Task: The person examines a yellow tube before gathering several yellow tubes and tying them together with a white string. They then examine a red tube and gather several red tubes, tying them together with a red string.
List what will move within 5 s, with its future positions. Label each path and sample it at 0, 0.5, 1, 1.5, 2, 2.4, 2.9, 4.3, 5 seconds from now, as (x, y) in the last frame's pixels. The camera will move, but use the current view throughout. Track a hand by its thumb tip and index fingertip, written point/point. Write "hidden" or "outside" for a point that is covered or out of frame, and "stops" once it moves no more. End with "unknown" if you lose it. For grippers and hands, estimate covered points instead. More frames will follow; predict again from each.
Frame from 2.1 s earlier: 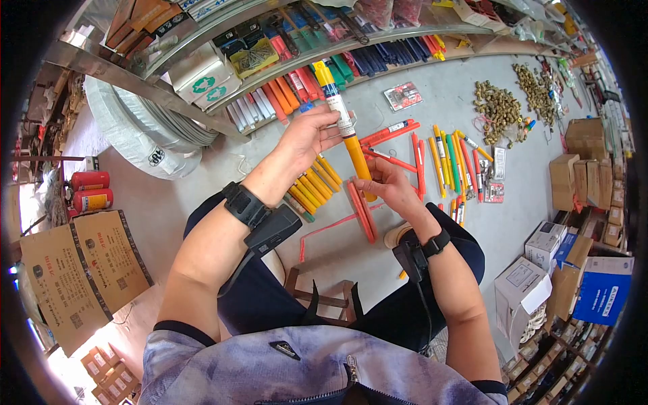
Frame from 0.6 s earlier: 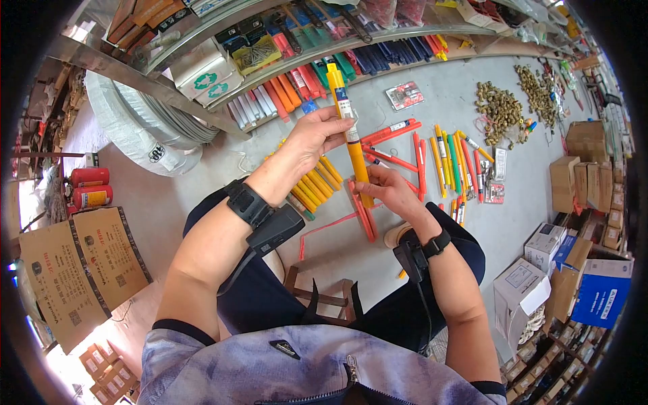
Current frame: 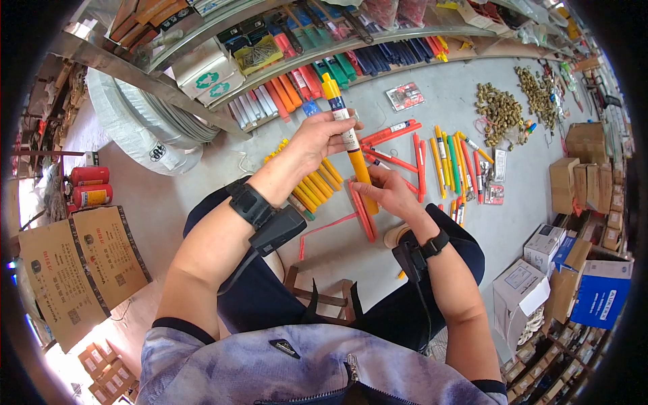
yellow tube with label: (350, 141) (343, 146) (343, 151) (342, 160) (342, 172) (328, 190) (301, 165) hidden hidden
left hand: (353, 118)/(354, 114) (309, 88)/(323, 92) (312, 91)/(325, 96) (313, 100)/(322, 103) (297, 99)/(303, 101) (255, 110)/(263, 112) (219, 130)/(231, 128) (270, 113)/(284, 116) (357, 145)/(358, 146)
right hand: (356, 188)/(359, 183) (356, 191)/(369, 182) (356, 193)/(368, 187) (355, 196)/(363, 195) (352, 205)/(363, 203) (332, 216)/(340, 215) (312, 193)/(317, 186) (362, 213)/(369, 214) (442, 199)/(448, 197)

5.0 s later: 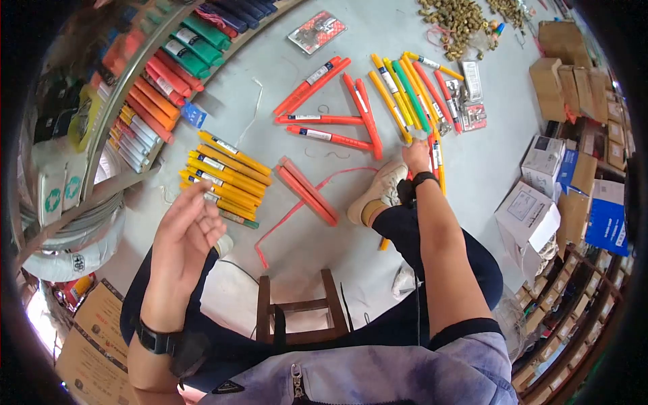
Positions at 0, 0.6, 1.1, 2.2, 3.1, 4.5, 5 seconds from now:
yellow tube with label: (390, 106) (379, 110) (212, 177) (174, 175) (199, 146) (278, 215) (279, 221)
left hand: (197, 196)/(210, 184) (216, 198)/(231, 186) (228, 215)/(240, 184) (105, 183)/(135, 155) (86, 193)/(121, 168) (257, 274)/(274, 252) (267, 285)/(285, 255)
right hand: (407, 147)/(415, 142) (380, 133)/(381, 142) (271, 279)/(282, 256) (248, 261)/(246, 230) (308, 159)/(310, 131) (344, 106)/(332, 126) (326, 115)/(314, 137)

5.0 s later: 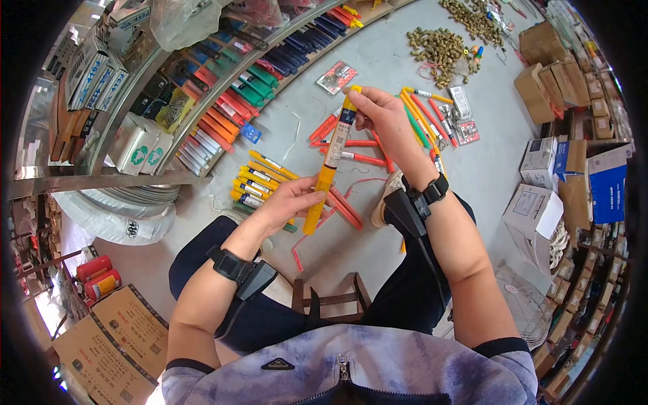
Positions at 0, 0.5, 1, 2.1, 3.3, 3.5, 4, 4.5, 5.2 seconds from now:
yellow tube with label: (331, 162) (328, 164) (327, 166) (270, 151) (268, 178) (263, 179) (260, 179) (264, 178) hidden
left hand: (324, 192)/(334, 185) (320, 186)/(333, 185) (321, 187)/(333, 187) (270, 151)/(280, 146) (294, 230)/(293, 239) (278, 232)/(283, 236) (264, 217)/(271, 218) (284, 218)/(290, 222) (320, 183)/(324, 182)
right hand: (355, 94)/(351, 104) (357, 93)/(345, 101) (353, 95)/(342, 102) (298, 196)/(307, 183) (297, 199)/(299, 188) (286, 199)/(290, 190) (283, 196)/(284, 188) (285, 197)/(287, 188) (345, 188)/(348, 187)

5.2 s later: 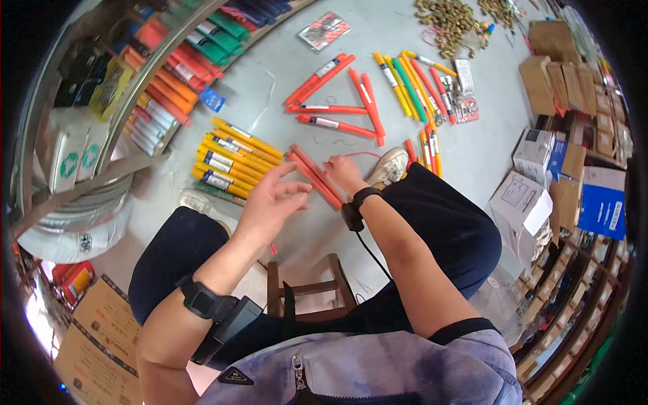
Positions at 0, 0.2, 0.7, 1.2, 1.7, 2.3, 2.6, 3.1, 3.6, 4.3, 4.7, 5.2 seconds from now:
yellow tube with label: (393, 83) (393, 83) (393, 83) (383, 86) (346, 143) (278, 272) (279, 290) (284, 282) (282, 276) (288, 270) stops
left hand: (302, 187)/(307, 182) (328, 175)/(326, 162) (324, 166)/(322, 164) (311, 162)/(314, 161) (346, 157)/(347, 129) (286, 334)/(282, 292) (273, 346)/(279, 312) (254, 325)/(284, 301) (248, 318)/(282, 293) (260, 314)/(286, 278) (263, 312)/(288, 276) (263, 318)/(293, 288)
right hand: (327, 166)/(330, 164) (369, 154)/(373, 149) (401, 114)/(410, 107) (382, 111)/(384, 111) (380, 228)/(349, 217) (303, 321)/(295, 308) (303, 336)/(288, 318) (322, 331)/(300, 320) (318, 328)/(303, 315) (321, 323)/(303, 306) (322, 324)/(303, 312) (321, 322)/(306, 304)

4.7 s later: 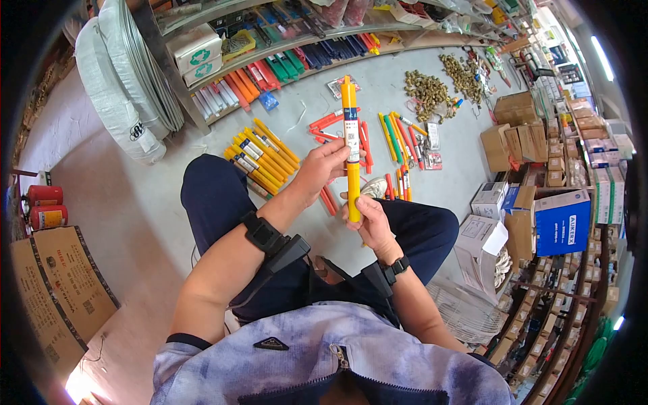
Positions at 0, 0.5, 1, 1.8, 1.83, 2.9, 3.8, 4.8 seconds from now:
yellow tube with label: (352, 150) (352, 151) (344, 172) (263, 142) (262, 142) hidden hidden hidden
yellow tube with label: (388, 138) (388, 138) (388, 138) (388, 138) (388, 138) (388, 138) (380, 133) (370, 118)
left hand: (348, 147)/(358, 141) (349, 148)/(362, 144) (342, 169)/(348, 170) (266, 154)/(269, 153) (265, 155)/(268, 154) (297, 152)/(300, 158) (349, 155)/(350, 157) (363, 102)/(359, 101)
right hand: (361, 198)/(345, 197) (359, 201)/(345, 196) (347, 202)/(340, 195) (273, 170)/(280, 163) (271, 169)/(279, 163) (349, 149)/(353, 153) (386, 150)/(392, 147) (385, 143)/(376, 145)

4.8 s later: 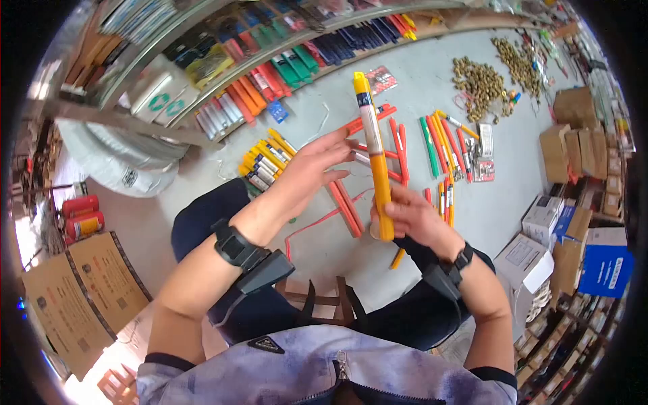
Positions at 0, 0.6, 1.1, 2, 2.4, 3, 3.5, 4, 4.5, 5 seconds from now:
yellow tube with label: (377, 154) (324, 146) (323, 142) (309, 138) (311, 140) (317, 142) (304, 159) (277, 173) (301, 193) (292, 167)
left hand: (348, 146)/(353, 135) (316, 136)/(314, 113) (314, 125)/(317, 110) (300, 116)/(300, 105) (303, 117)/(302, 109) (300, 118)/(307, 111) (277, 134)/(282, 133) (217, 146)/(237, 147) (208, 162)/(228, 156) (188, 180)/(192, 182)
right hand: (388, 202)/(377, 200) (323, 186)/(318, 181) (321, 182)/(320, 172) (322, 185)/(316, 187) (324, 185)/(318, 188) (323, 191)/(330, 184) (322, 204)/(325, 200) (298, 225)/(299, 212) (329, 270)/(321, 249) (306, 193)/(309, 181)

